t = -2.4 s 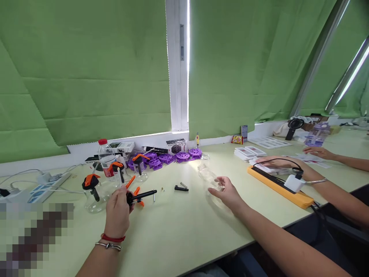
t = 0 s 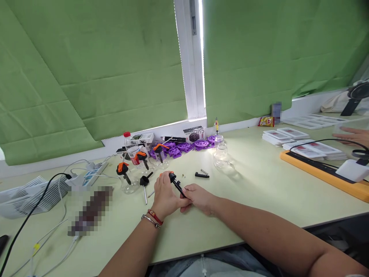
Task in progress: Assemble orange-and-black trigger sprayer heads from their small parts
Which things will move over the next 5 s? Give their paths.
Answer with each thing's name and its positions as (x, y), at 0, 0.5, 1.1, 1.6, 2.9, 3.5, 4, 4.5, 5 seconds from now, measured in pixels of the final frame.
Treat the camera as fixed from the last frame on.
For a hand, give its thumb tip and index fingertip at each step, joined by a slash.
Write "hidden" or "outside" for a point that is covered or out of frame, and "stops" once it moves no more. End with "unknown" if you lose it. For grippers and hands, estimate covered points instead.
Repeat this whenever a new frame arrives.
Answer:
black sprayer head with metal spout: (172, 178) (175, 180) (174, 178) (174, 178) (164, 173) (168, 176) (170, 182) stops
black plastic pump tube: (180, 190) (182, 190) (181, 186) (182, 185) (175, 185) (178, 185) (191, 184) (196, 186) (199, 186)
orange trigger lever: hidden (160, 178) (161, 178) (160, 178) hidden (166, 171) (158, 178) (162, 184) (162, 184)
left hand: (185, 197)/(174, 173) (184, 193)/(176, 176) (187, 188)/(175, 176) (188, 188)/(175, 178) (183, 189)/(163, 166) (184, 193)/(175, 175) (182, 189)/(177, 183) (188, 190)/(191, 184) (189, 191)/(190, 196)
right hand: (178, 187)/(182, 200) (180, 187)/(182, 197) (189, 185)/(180, 181) (189, 186)/(180, 182) (196, 192)/(192, 194) (183, 189)/(187, 197) (198, 187)/(200, 191) (202, 186)/(202, 189) (205, 185)/(205, 187)

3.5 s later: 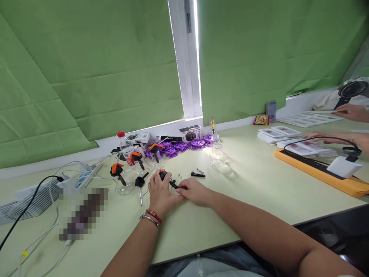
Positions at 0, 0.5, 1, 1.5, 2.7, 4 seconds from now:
black plastic pump tube: (175, 185) (187, 184) (192, 185) (195, 186) (197, 183) (197, 183)
orange trigger lever: (161, 172) (153, 179) (157, 185) stops
left hand: (179, 193)/(171, 175) (178, 190)/(173, 183) (184, 190)/(187, 184) (185, 191)/(186, 196) (176, 199)/(181, 202) (184, 193)/(184, 188)
right hand: (178, 190)/(182, 197) (193, 187)/(195, 191) (198, 186)/(198, 189) (201, 185)/(201, 187) (172, 166)/(169, 169) (204, 164)/(202, 165)

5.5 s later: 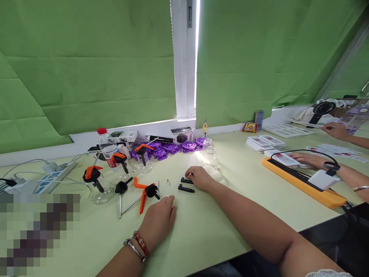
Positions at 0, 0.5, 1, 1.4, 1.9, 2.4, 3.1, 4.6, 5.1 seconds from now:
black sprayer head with metal spout: (152, 190) (152, 190) (152, 190) (152, 190) (152, 190) (152, 190) (152, 190) (153, 189) (157, 199)
orange trigger lever: (142, 192) (142, 192) (142, 192) (142, 192) (142, 192) (142, 192) (142, 192) (148, 189) (160, 193)
left hand: (173, 207)/(174, 204) (173, 207)/(174, 203) (173, 208)/(175, 203) (173, 208)/(174, 206) (173, 208)/(174, 205) (173, 208)/(174, 205) (145, 188)/(142, 185) (148, 195)/(151, 187) (152, 199)/(163, 192)
right hand: (190, 176)/(185, 177) (185, 170)/(181, 170) (186, 171)/(182, 172) (185, 171)/(181, 170) (188, 178)/(183, 180) (190, 174)/(187, 174) (190, 172)/(186, 173) (157, 196)/(160, 199) (159, 190)/(161, 190)

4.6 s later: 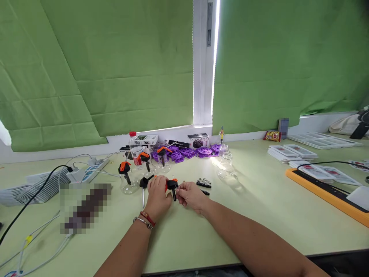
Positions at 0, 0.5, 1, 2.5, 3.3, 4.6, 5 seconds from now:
black sprayer head with metal spout: (172, 185) (176, 194) (174, 191) (156, 181) (159, 189) stops
orange trigger lever: (168, 184) (178, 189) (177, 189) (170, 185) stops
left hand: (168, 190)/(171, 183) (171, 193)/(181, 189) (170, 195)/(178, 189) (164, 179)/(163, 175) (167, 180)/(164, 182) stops
right hand: (176, 191)/(178, 194) (178, 185)/(180, 186) (181, 175)/(185, 179) (182, 175)/(182, 184) (182, 175)/(186, 185) (182, 178)/(184, 180) (182, 178)/(184, 180)

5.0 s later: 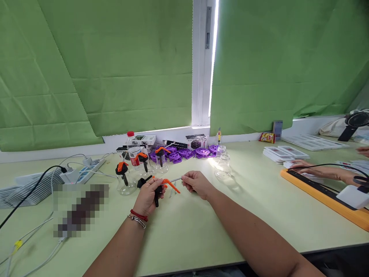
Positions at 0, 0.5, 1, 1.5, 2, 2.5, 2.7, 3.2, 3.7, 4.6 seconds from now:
black sprayer head with metal spout: (159, 190) (155, 188) (153, 188) (154, 188) (154, 189) (154, 189) (158, 190) (137, 181) (138, 182) (131, 198)
orange trigger lever: (171, 185) (165, 182) (161, 182) (161, 182) (162, 182) (164, 182) (168, 183) (163, 187) (153, 184) (154, 182)
left hand: (165, 179)/(163, 182) (160, 177)/(159, 180) (158, 177)/(158, 180) (159, 177)/(157, 181) (159, 177)/(158, 180) (159, 177)/(159, 180) (163, 178)/(163, 182) (134, 176)/(134, 174) (138, 182)/(136, 175) (132, 203)/(138, 193)
right hand: (181, 178)/(183, 181) (186, 181)/(185, 181) (189, 182)/(183, 183) (189, 182)/(185, 183) (186, 185)/(184, 188) (180, 179)/(178, 181) (172, 191)/(173, 194) (172, 194)/(175, 195) (158, 191)/(162, 191) (188, 213)/(184, 210)

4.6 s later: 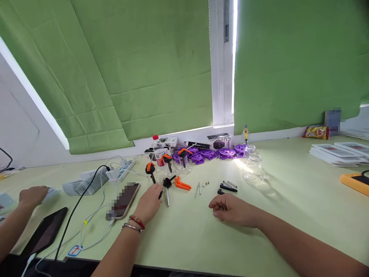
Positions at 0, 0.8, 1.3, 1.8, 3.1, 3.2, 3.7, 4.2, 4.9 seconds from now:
clear bottle with orange-and-black sprayer: (152, 174) (146, 169) (208, 211) (197, 207) (188, 208) (187, 209) (177, 204) (173, 196) (199, 192)
left hand: (161, 199)/(165, 191) (146, 163)/(139, 160) (203, 181)/(202, 178) (198, 183)/(198, 183) (193, 181)/(194, 182) (192, 181)/(193, 182) (184, 178)/(186, 182) (171, 173)/(175, 175) (186, 175)/(187, 183)
right hand: (215, 215)/(211, 211) (216, 206)/(213, 204) (228, 171)/(229, 185) (217, 181)/(219, 188) (215, 182)/(215, 180) (215, 182)/(214, 180) (210, 178)/(210, 177) (211, 185)/(207, 184) (208, 185)/(206, 187)

